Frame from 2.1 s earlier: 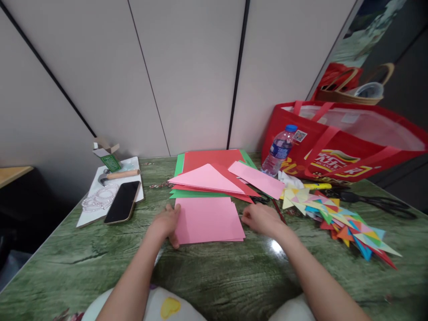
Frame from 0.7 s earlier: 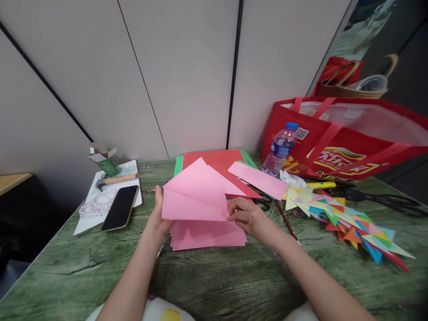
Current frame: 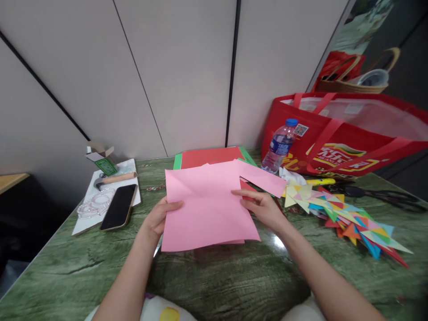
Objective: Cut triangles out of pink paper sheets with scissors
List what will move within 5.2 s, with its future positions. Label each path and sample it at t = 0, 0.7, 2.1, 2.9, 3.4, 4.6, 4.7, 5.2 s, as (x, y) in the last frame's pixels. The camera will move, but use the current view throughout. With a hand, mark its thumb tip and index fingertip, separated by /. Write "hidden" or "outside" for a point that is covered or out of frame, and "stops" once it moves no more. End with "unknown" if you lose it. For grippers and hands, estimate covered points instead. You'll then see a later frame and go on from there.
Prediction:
pink paper sheet with diagonal crease: (207, 205) (213, 194) (215, 207) (214, 209) (211, 208) (216, 210) (219, 210) (220, 208)
left hand: (186, 206)/(190, 194) (185, 199)/(192, 194) (191, 195)/(186, 195) (189, 195)/(184, 189) (186, 195)/(181, 190) (185, 194)/(183, 198) (187, 197)/(184, 198) (188, 197)/(183, 197)
right hand: (240, 202)/(231, 194) (241, 196)/(240, 200) (239, 196)/(244, 187) (242, 192)/(245, 189) (241, 194)/(244, 188) (243, 193)/(247, 187) (245, 192)/(248, 185) (246, 190)/(250, 184)

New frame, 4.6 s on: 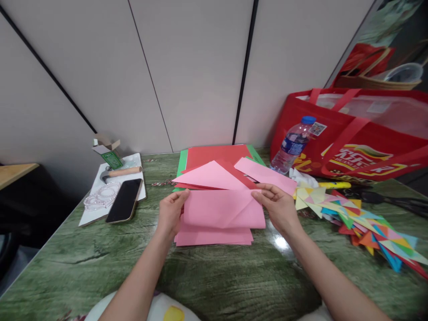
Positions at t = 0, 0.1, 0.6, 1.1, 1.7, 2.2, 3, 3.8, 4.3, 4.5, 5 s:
pink paper sheet with diagonal crease: (223, 209) (226, 209) (226, 207) (225, 206) (225, 206) (220, 206) (220, 208) (220, 211) (221, 214) (221, 214) (218, 220)
right hand: (253, 193)/(256, 186) (254, 191)/(258, 185) (256, 190)/(259, 183) (257, 190)/(260, 184) (256, 191)/(260, 185) (254, 193)/(258, 185) (254, 195)/(257, 185) (254, 197)/(260, 196) (252, 200)/(254, 196) (252, 202)/(254, 197) (247, 205)/(250, 202)

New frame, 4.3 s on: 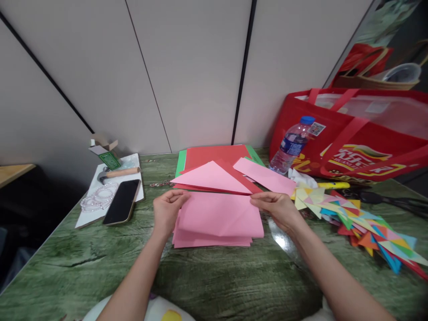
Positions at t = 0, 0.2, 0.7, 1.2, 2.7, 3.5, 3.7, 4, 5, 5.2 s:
pink paper sheet with diagonal crease: (219, 215) (219, 216) (217, 221) (219, 221) (213, 224) (213, 227) (213, 226) (213, 227) (216, 227) (217, 227)
left hand: (192, 194)/(186, 193) (191, 194)/(186, 194) (190, 198)/(185, 197) (191, 201)/(188, 197) (185, 213)/(189, 217) (199, 222)/(211, 212) (207, 230)/(210, 212) (214, 245)/(213, 214) (217, 251)/(212, 214) (216, 250)/(213, 214)
right hand: (251, 201)/(253, 196) (250, 203)/(252, 198) (246, 206)/(249, 203) (248, 207)/(246, 201) (240, 209)/(235, 214) (230, 218)/(223, 215) (226, 223)/(217, 217) (228, 226)/(215, 218) (221, 248)/(224, 237) (230, 251)/(233, 245)

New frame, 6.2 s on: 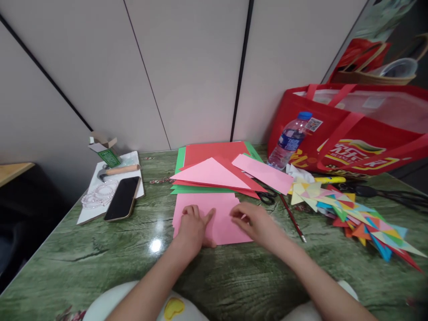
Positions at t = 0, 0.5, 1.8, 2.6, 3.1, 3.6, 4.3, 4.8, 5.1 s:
pink paper sheet with diagonal crease: (209, 174) (209, 174) (209, 174) (201, 187) (203, 202) (215, 202) (217, 196) (217, 185) (215, 186)
left hand: (215, 249)/(213, 208) (195, 250)/(209, 209) (213, 212)/(209, 198) (161, 177)/(185, 180) (180, 179)/(192, 183) (194, 201)/(196, 191) (192, 203)/(194, 193) (188, 197)/(195, 185) (192, 187)/(192, 189)
right hand: (235, 220)/(232, 221) (220, 239)/(216, 240) (243, 190)/(243, 180) (238, 206)/(224, 204) (228, 220)/(220, 205) (238, 199)/(230, 193) (250, 212)/(241, 194) (246, 192)/(244, 191) (240, 195)/(242, 195)

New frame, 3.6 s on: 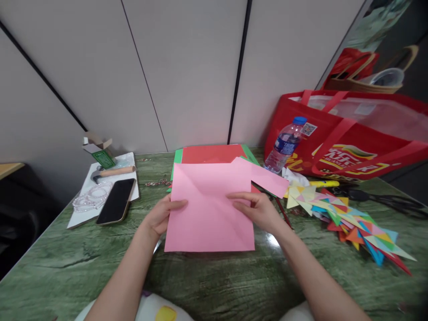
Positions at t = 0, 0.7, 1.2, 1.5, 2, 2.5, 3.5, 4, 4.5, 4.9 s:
pink paper sheet with diagonal crease: (211, 206) (214, 199) (214, 189) (211, 189) (218, 199) (216, 204) stops
left hand: (190, 205)/(191, 194) (188, 207)/(190, 197) (183, 201)/(191, 188) (188, 191)/(188, 192) (197, 200)/(183, 176) (192, 193)/(186, 186) (188, 192)/(184, 188) stops
right hand: (234, 203)/(226, 197) (246, 216)/(237, 198) (242, 196)/(240, 195) (236, 199)/(238, 199) (247, 192)/(255, 178) (243, 193)/(248, 184) (242, 194)/(245, 189) (246, 192)/(248, 188) (250, 189)/(252, 190) (252, 189)/(255, 186)

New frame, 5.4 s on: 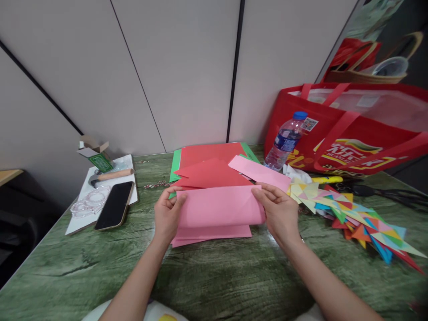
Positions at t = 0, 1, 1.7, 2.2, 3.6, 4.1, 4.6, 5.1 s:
pink paper sheet with diagonal crease: (218, 206) (219, 208) (219, 208) (219, 207) (210, 223) stops
left hand: (188, 194)/(181, 190) (189, 196)/(182, 192) (189, 196)/(183, 192) (188, 195)/(182, 193) (181, 207)/(178, 207) (180, 217)/(183, 215) (181, 217)/(183, 218) (203, 227)/(199, 215)
right hand: (254, 189)/(258, 185) (252, 190)/(257, 187) (252, 190)/(257, 187) (253, 190)/(258, 186) (238, 204)/(241, 208) (238, 210)/(238, 215) (238, 212)/(233, 211) (238, 211)/(230, 212)

